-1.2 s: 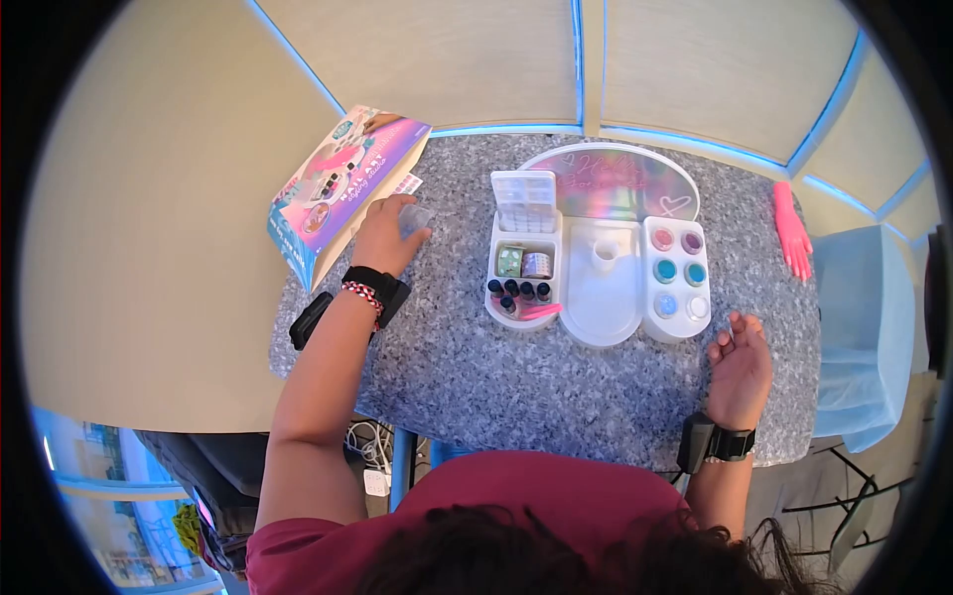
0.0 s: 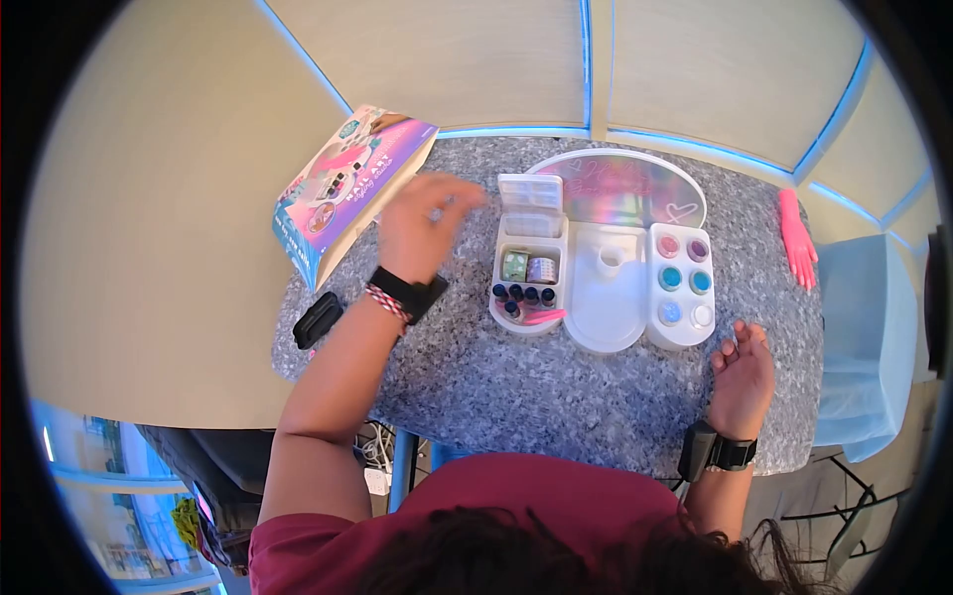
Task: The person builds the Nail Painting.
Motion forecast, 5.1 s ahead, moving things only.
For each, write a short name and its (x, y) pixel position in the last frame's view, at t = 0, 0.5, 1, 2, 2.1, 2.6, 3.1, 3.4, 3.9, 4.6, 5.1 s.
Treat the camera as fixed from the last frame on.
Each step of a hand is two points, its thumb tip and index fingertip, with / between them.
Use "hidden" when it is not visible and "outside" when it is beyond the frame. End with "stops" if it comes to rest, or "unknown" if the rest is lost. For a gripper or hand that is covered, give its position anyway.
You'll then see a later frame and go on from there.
pink practice hand: (797, 239) (797, 239) (797, 239) (797, 239) (797, 239) (797, 239) (797, 239) (797, 239) (799, 238) (721, 260) (629, 261)
sheet of press-on nails: hidden (407, 194) (479, 192) (526, 224) (526, 224) (526, 224) (529, 226) (532, 225) (539, 196) stops
left hand: (473, 196)/(469, 187) (400, 213)/(386, 203) (456, 222)/(447, 221) (390, 244)/(380, 234) (400, 241)/(391, 233) (427, 263)/(414, 256) (500, 232)/(494, 229) (505, 231)/(495, 228) (494, 232)/(485, 175) (511, 293)/(506, 240) (490, 268)/(494, 237)
right hand: (759, 336)/(751, 319) (759, 335)/(751, 319) (659, 277)/(653, 239) (556, 239)/(561, 207) (574, 249)/(585, 202) (754, 343)/(761, 311) (749, 354)/(750, 333) (750, 358)/(752, 337) (805, 254)/(815, 238) (736, 260)/(715, 217) (622, 306)/(635, 249)

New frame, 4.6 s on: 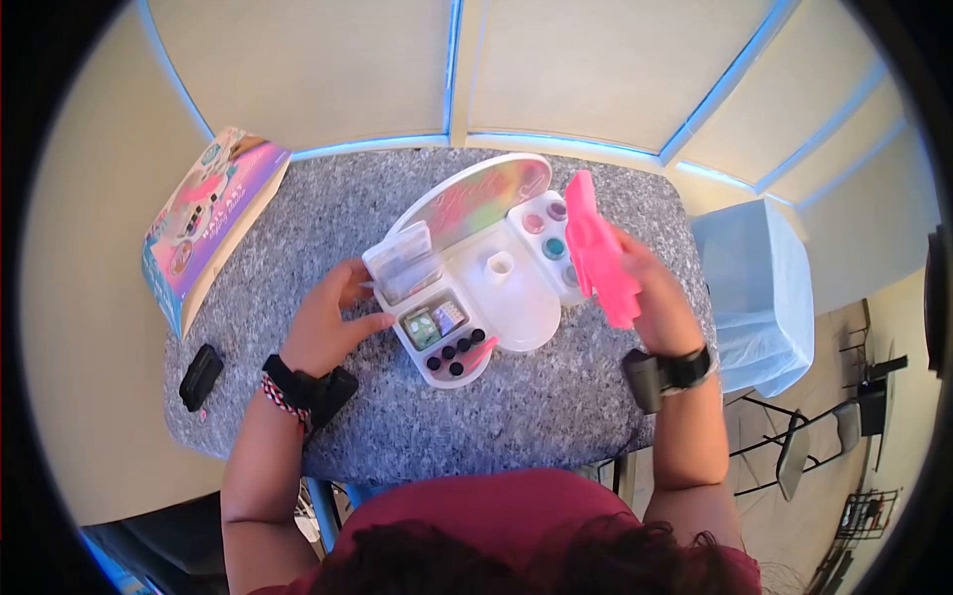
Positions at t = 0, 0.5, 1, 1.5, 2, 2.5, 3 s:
pink practice hand: (599, 253) (503, 267) (486, 235) stops
white nail art station: (488, 268) (478, 269) (479, 235) stops
left hand: (387, 318)/(374, 262) (362, 295)/(361, 261) (352, 273)/(358, 257) (340, 265)/(353, 254) (267, 243)/(278, 272) (260, 245)/(268, 292) (264, 251)/(272, 296)
right hand: (617, 252)/(589, 212) (503, 314)/(509, 255) (472, 280)/(499, 231) (608, 225)/(582, 225) (675, 245)/(657, 263) (669, 243)/(663, 284) (669, 244)/(664, 283)

